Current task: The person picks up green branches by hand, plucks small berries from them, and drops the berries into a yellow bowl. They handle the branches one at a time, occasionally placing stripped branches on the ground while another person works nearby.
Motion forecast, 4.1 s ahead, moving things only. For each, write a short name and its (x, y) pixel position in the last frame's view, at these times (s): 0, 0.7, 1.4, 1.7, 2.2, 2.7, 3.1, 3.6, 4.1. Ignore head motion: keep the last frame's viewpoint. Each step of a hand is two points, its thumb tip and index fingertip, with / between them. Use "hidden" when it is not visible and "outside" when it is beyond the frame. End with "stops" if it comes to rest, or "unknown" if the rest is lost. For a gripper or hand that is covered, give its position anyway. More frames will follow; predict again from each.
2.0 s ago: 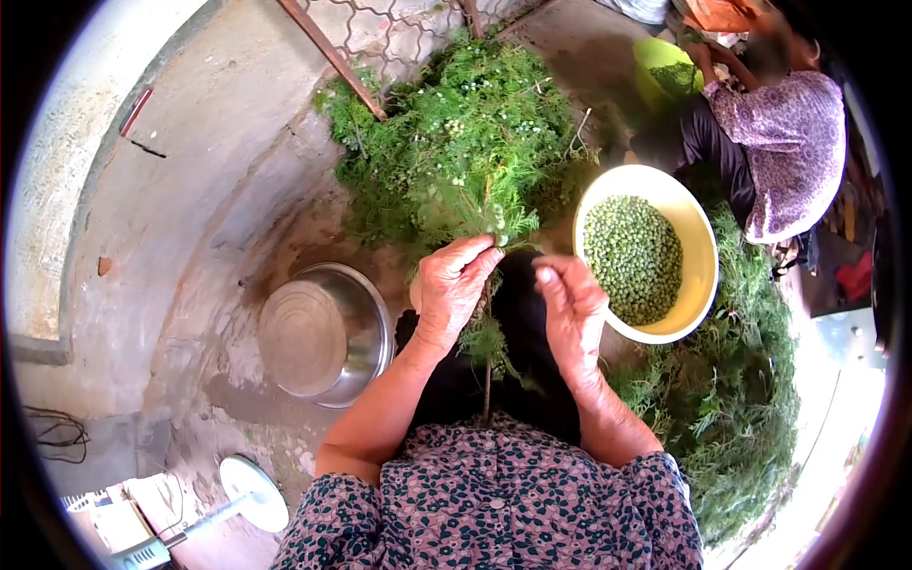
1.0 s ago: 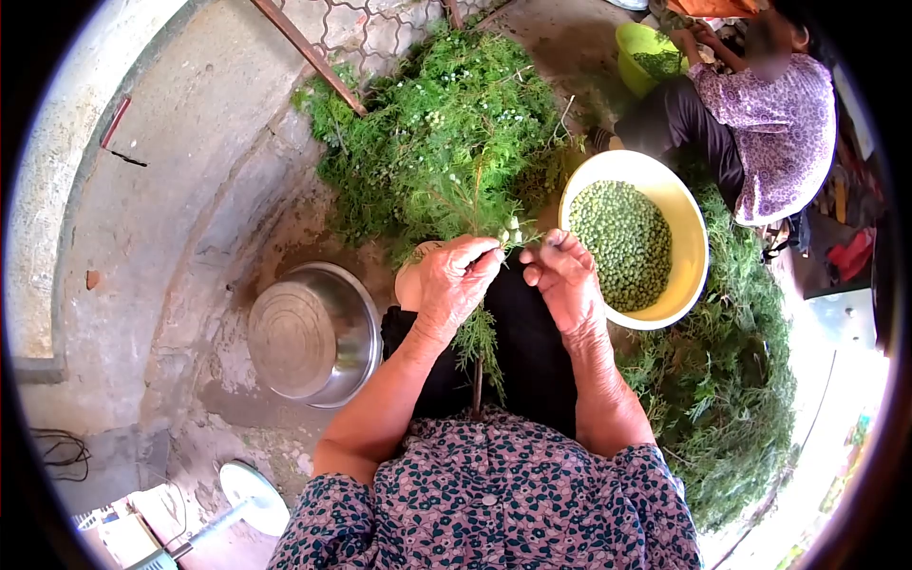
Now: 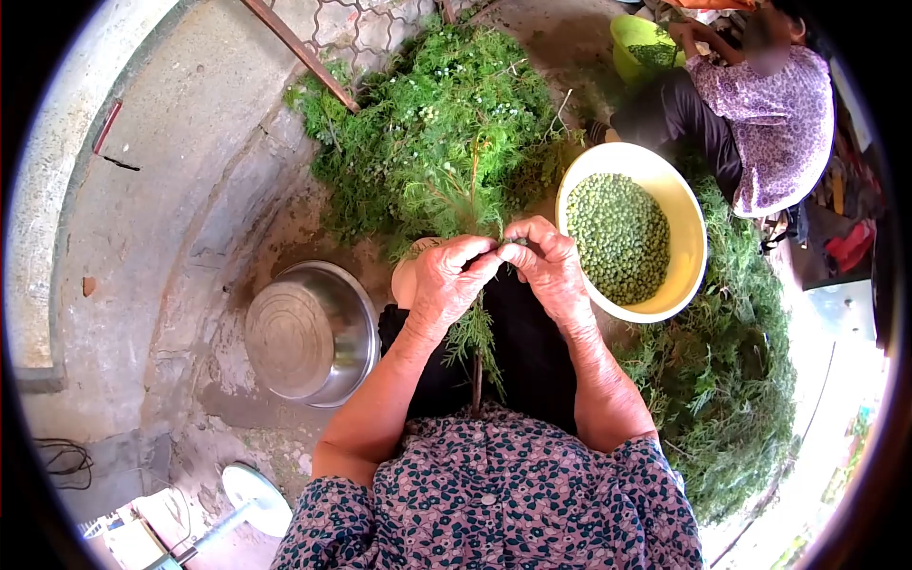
leafy green cypress branch: (475, 242) (472, 244) (468, 249) (464, 256) (465, 242) (463, 227) (469, 219) (476, 215) (473, 203)
left hand: (498, 256)/(490, 247) (489, 253)/(483, 244) (457, 233)/(459, 232) (416, 224)/(420, 219) (414, 240)/(416, 228) (448, 199)/(447, 194) (464, 194)/(460, 191) (480, 189)/(483, 184) (471, 175)/(474, 159)
right hand: (499, 252)/(505, 241) (512, 239)/(505, 245) (618, 227)/(618, 215) (659, 234)/(669, 219) (477, 241)/(478, 217) (475, 250)/(458, 241) (494, 228)/(483, 220) (491, 196)/(496, 177) (640, 199)/(649, 179)

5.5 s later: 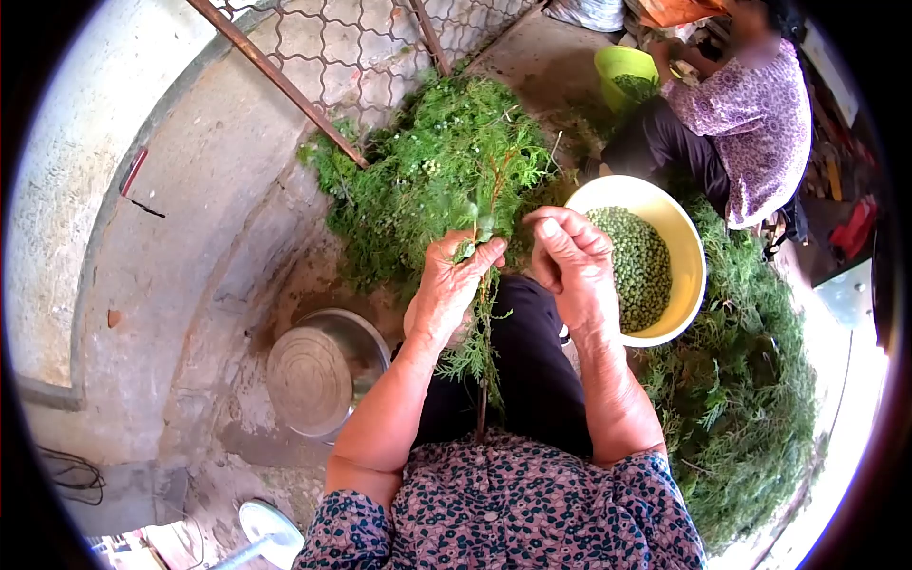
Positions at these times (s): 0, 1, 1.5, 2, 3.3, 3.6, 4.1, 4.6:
leafy green cypress branch: (484, 254) (487, 258) (495, 263) (504, 264) (496, 267) (492, 264) (469, 263) (437, 195)
left hand: (501, 245)/(503, 244) (501, 254)/(498, 261) (508, 263)/(509, 277) (529, 268)/(524, 274) (506, 266)/(505, 231) (509, 259)/(507, 235) (424, 227)/(434, 220) (374, 172)/(399, 162)
right hand: (539, 225)/(531, 219) (500, 252)/(505, 237) (560, 229)/(548, 220) (546, 237)/(548, 232) (506, 265)/(509, 245) (530, 256)/(524, 254) (599, 261)/(599, 242) (455, 257)/(455, 245)

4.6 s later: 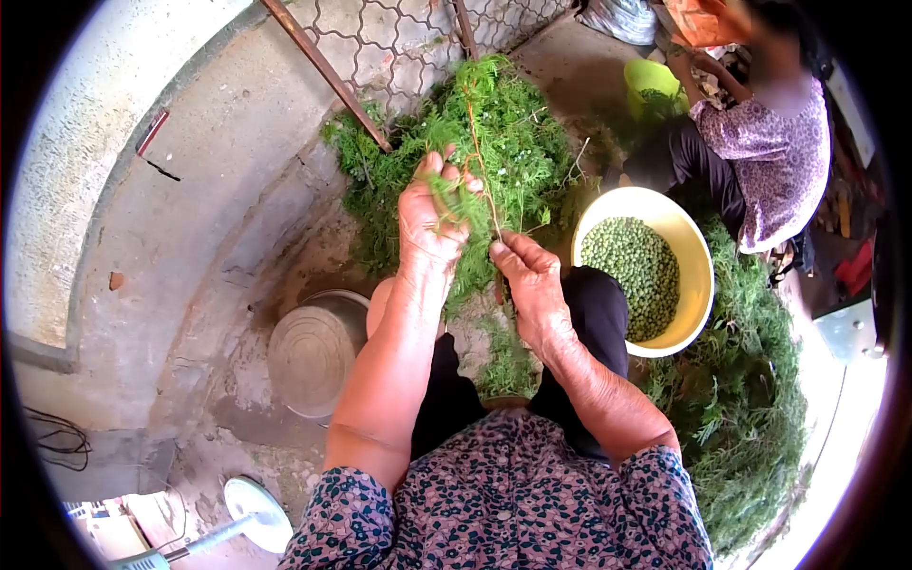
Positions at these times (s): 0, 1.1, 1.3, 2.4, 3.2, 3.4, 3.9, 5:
leafy green cypress branch: (482, 185) (470, 124) (467, 128) (465, 132) (460, 143) (466, 138) (477, 148) (471, 145)
left hand: (423, 154)/(446, 147) (460, 137)/(487, 139) (467, 150)/(484, 148) (473, 142)/(478, 142) (467, 141)/(479, 143) (474, 150)/(484, 146) (491, 156)/(498, 159) (486, 152)/(488, 149)
right hand: (494, 248)/(491, 237) (485, 165)/(492, 166) (482, 172)/(492, 168) (489, 149)/(485, 150) (504, 130)/(505, 125) (487, 134)/(491, 120) (534, 101)/(525, 110) (499, 140)/(495, 131)

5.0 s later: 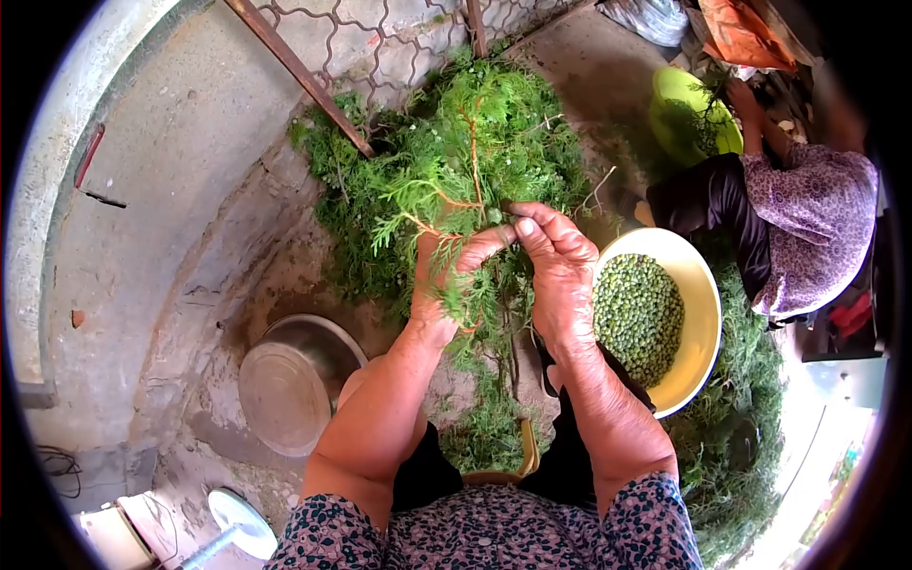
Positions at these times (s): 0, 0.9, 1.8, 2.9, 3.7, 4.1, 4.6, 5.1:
leafy green cypress branch: (479, 225) (490, 221) (488, 218) (477, 226) (482, 213) (468, 201) (512, 206) (489, 243)
left hand: (502, 239)/(504, 229) (507, 254)/(503, 234) (491, 249)/(507, 243) (433, 233)/(459, 224) (431, 208)/(470, 216) (461, 224)/(465, 204) (493, 234)/(490, 213) (481, 240)/(486, 215)
right hand: (523, 223)/(519, 208) (523, 234)/(526, 216) (564, 201)/(557, 197) (658, 230)/(654, 221) (545, 259)/(535, 236) (540, 256)/(539, 214) (516, 247)/(518, 218) (643, 221)/(651, 201)

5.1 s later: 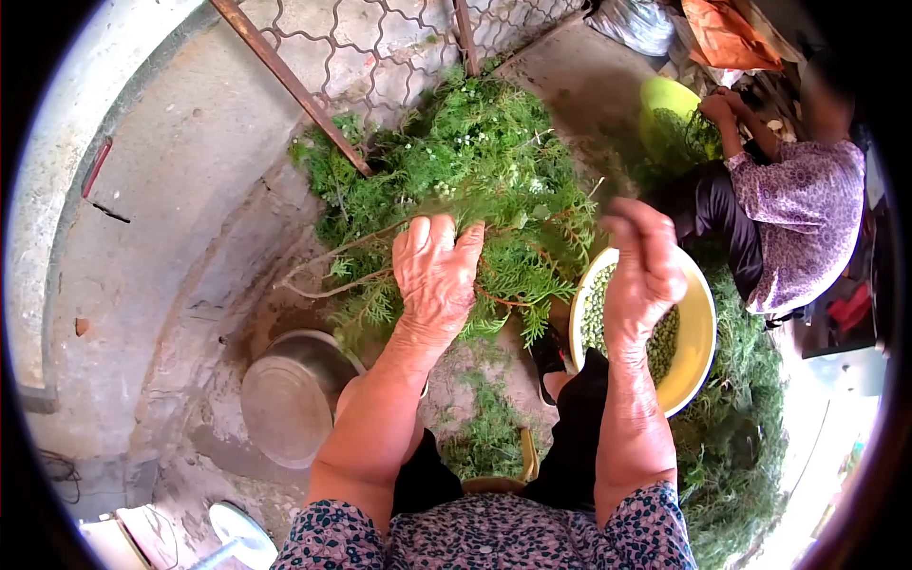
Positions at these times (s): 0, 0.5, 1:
left hand: (469, 247)/(473, 224) (489, 261)/(495, 237) (488, 264)/(490, 242)
right hand: (617, 221)/(623, 201) (564, 225)/(559, 218) (537, 240)/(537, 227)

